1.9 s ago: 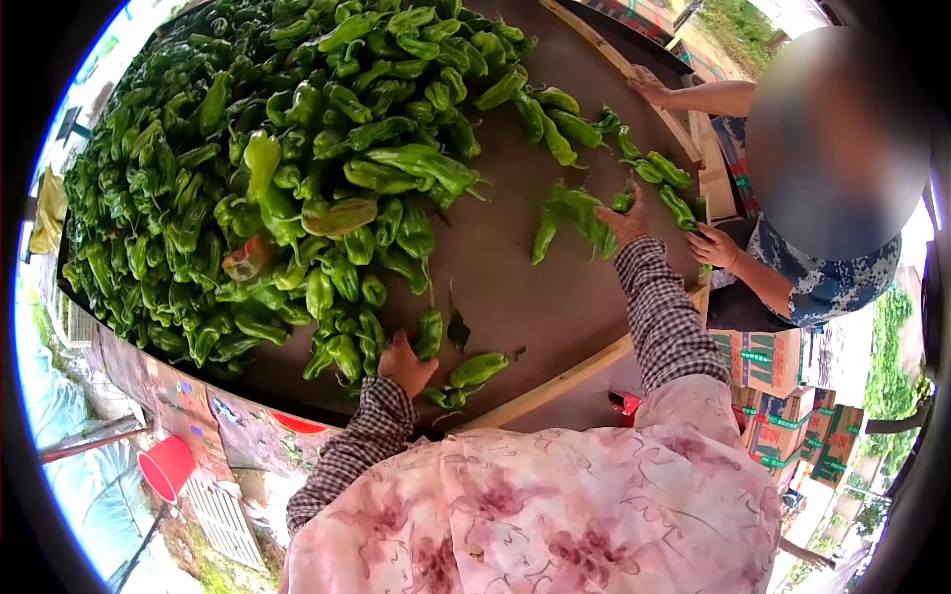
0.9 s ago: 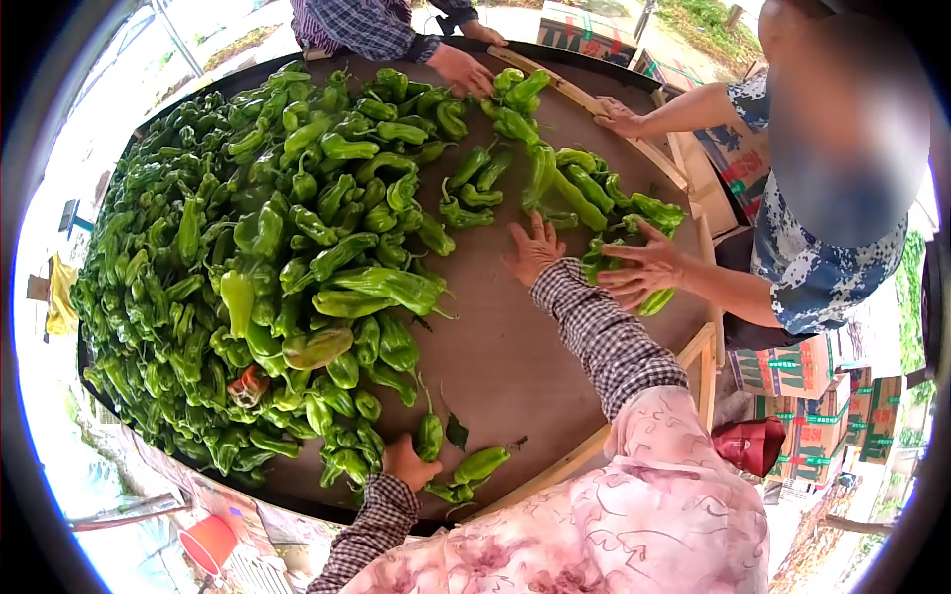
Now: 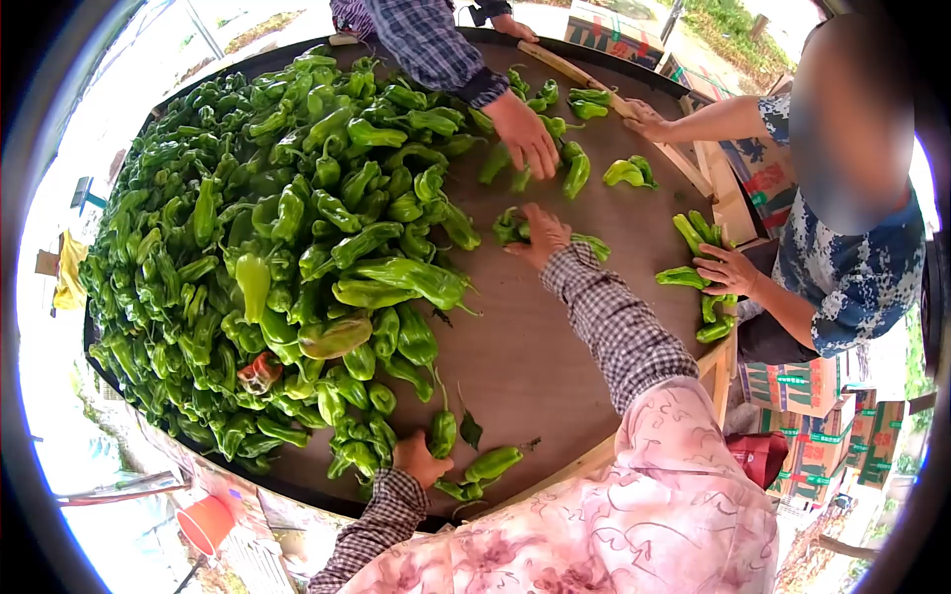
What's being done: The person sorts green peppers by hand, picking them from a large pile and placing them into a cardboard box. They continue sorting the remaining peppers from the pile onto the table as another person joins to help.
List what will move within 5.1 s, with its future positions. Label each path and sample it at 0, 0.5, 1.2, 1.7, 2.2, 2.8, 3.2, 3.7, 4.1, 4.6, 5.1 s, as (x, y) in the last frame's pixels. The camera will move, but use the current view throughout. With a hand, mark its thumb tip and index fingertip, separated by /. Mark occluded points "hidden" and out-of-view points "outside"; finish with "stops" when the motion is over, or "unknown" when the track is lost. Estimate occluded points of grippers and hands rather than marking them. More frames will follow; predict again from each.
small stubby green pepper: hidden hidden hidden hidden hidden hidden (483, 222) (483, 222) (483, 222) (483, 222) (488, 248)
curled green pepper: (513, 226) (587, 219) (608, 218) (608, 218) hidden hidden hidden hidden hidden hidden hidden
thick green pepper: (456, 226) (456, 226) (470, 228) (547, 258) (633, 262) hidden hidden hidden hidden hidden hidden
curved green pepper: hidden hidden hidden hidden hidden hidden hidden hidden (487, 171) (585, 219) (592, 241)
right hand: (514, 250)/(527, 215) (530, 245)/(546, 215) (478, 245)/(490, 225) (565, 273)/(564, 263) (509, 245)/(498, 214) (463, 188)/(465, 169) (515, 221)/(510, 204) (461, 181)/(448, 158) (513, 198)/(498, 176) (587, 243)/(595, 219) (489, 269)/(486, 235)

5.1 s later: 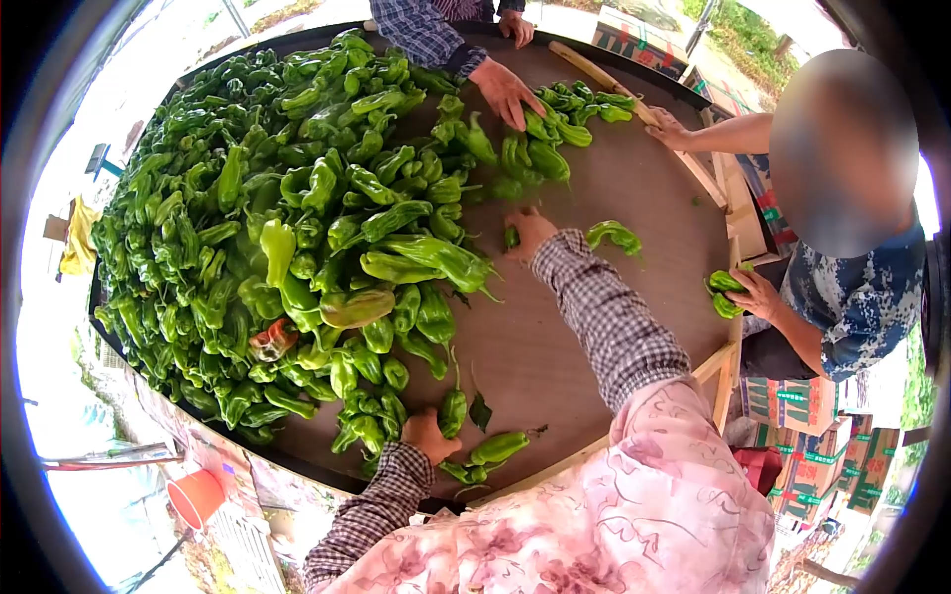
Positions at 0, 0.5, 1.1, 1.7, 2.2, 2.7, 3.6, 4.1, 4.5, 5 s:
brownish-yellow pepper: (357, 309) (357, 309) (357, 309) (357, 309) (357, 309) (357, 309) (357, 309) (357, 309) (374, 307) (356, 368)
long-stemmed green pepper: (452, 413) (447, 401) (450, 381) (490, 364) (522, 340) (491, 329) (491, 329) hidden hidden hidden
handful of small green peppers: hidden hidden (438, 420) (396, 440) (282, 519) (314, 491) hidden hidden hidden hidden
small stubby green pepper: (511, 236) (505, 370) hidden hidden hidden hidden hidden hidden hidden hidden
large long green pepper: (443, 258) (443, 258) (443, 258) (443, 258) (443, 258) (443, 258) (490, 236) (533, 300) hidden hidden
left hand: (458, 442)/(434, 418) (455, 427)/(471, 388) (459, 413)/(461, 368) (400, 432)/(397, 399) (259, 518)/(260, 485) (297, 479)/(295, 476) (258, 472)/(250, 472) (344, 356)/(334, 336) (380, 340)/(357, 306) (351, 392)/(335, 362)
right hand: (510, 256)/(510, 224) (481, 385)/(493, 347) (471, 378)/(469, 358) (486, 334)/(450, 352) (515, 328)/(494, 341) (518, 346)/(528, 348) (496, 283)/(509, 263) (565, 331)/(564, 292) (653, 259)/(652, 243) (528, 241)/(535, 212)

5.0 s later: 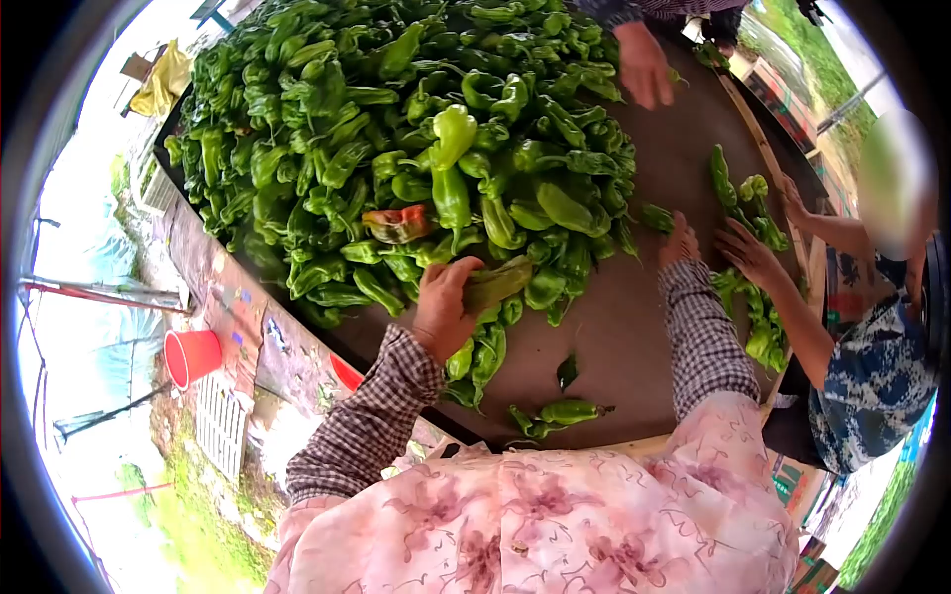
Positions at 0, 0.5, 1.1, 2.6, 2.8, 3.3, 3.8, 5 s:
rotten red pepper: (398, 224) (397, 240) (397, 262) hidden hidden hidden hidden hidden
brownish-yellow pepper: (498, 284) (413, 226) (342, 250) hidden hidden hidden hidden hidden
pale yellow-green pepper: (453, 134) (453, 134) (453, 134) (453, 134) (453, 134) (451, 132) (467, 300) (426, 328)
bunch of green peppers: hidden hidden hidden (439, 349) (410, 270) (430, 316) (454, 364) (431, 383)
slender light green pepper: hidden hidden (572, 225) (497, 238) (505, 247) (565, 281) (456, 251) hidden
cluster of dark green peppers: hidden hidden hidden hidden hidden (632, 264) (632, 264) (716, 295)
left hand: (479, 305)/(480, 269) (405, 243)/(397, 213) (353, 261)/(361, 239) (442, 319)/(447, 319) (427, 257)/(422, 240) (457, 161)/(439, 160) (455, 339)/(469, 310) (415, 361)/(423, 333)
right hand: (665, 238)/(678, 216) (687, 258)/(703, 238) (573, 254)/(593, 227) (495, 261)/(512, 221) (502, 275)/(520, 234) (565, 291)/(559, 266) (495, 310)/(483, 279) (723, 313)/(728, 311)

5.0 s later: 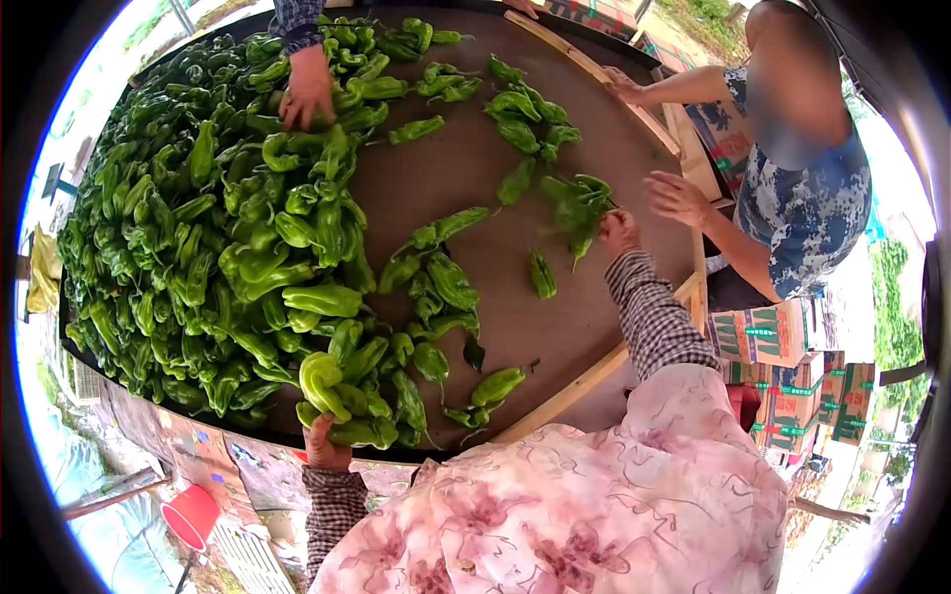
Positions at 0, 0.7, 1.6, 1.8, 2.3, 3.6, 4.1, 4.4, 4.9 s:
cluster of dark green peppers: (580, 208) (595, 234) hidden hidden hidden hidden hidden hidden hidden
bent green pepper: hidden (441, 153) (441, 153) (467, 171) (518, 187) hidden hidden hidden hidden
smooth green pepper: hidden (452, 130) (452, 130) (452, 130) (452, 130) (451, 127) (457, 122) (500, 137) (554, 145)
wrinkled green pepper: hidden hidden (412, 164) (412, 164) (412, 164) (412, 164) (412, 166) (482, 165) (503, 176)
right hand: (597, 219)/(603, 215) (525, 287)/(528, 260) (457, 162)/(467, 146) (485, 189)/(496, 164) (555, 205)/(562, 176) (481, 123)/(480, 113) (433, 174)/(423, 151) (486, 186)/(490, 165) (383, 166)/(381, 144)

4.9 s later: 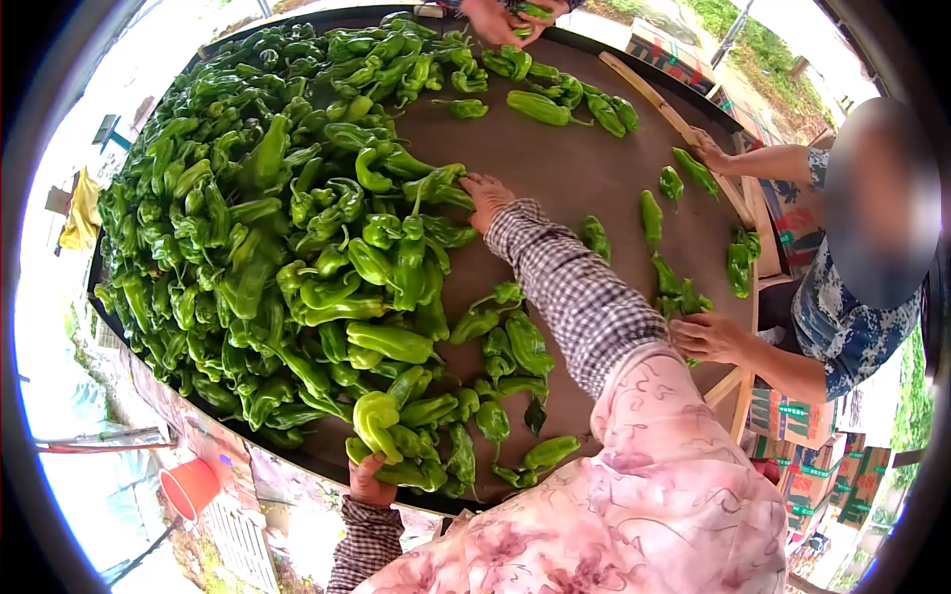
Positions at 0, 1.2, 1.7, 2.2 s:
pale yellow-green pepper: (376, 422) (377, 425) (299, 510) hidden
bunch of green peppers: (407, 469) (410, 481) (338, 536) (335, 468)
slim green pepper: hidden (571, 349) (546, 375) (531, 405)
left hand: (381, 455)/(378, 424) (370, 463)/(385, 426) (303, 528)/(309, 510) (325, 465)/(331, 462)
right hand: (471, 205)/(471, 180) (553, 355)/(550, 354) (528, 381)/(529, 375) (515, 415)/(513, 408)

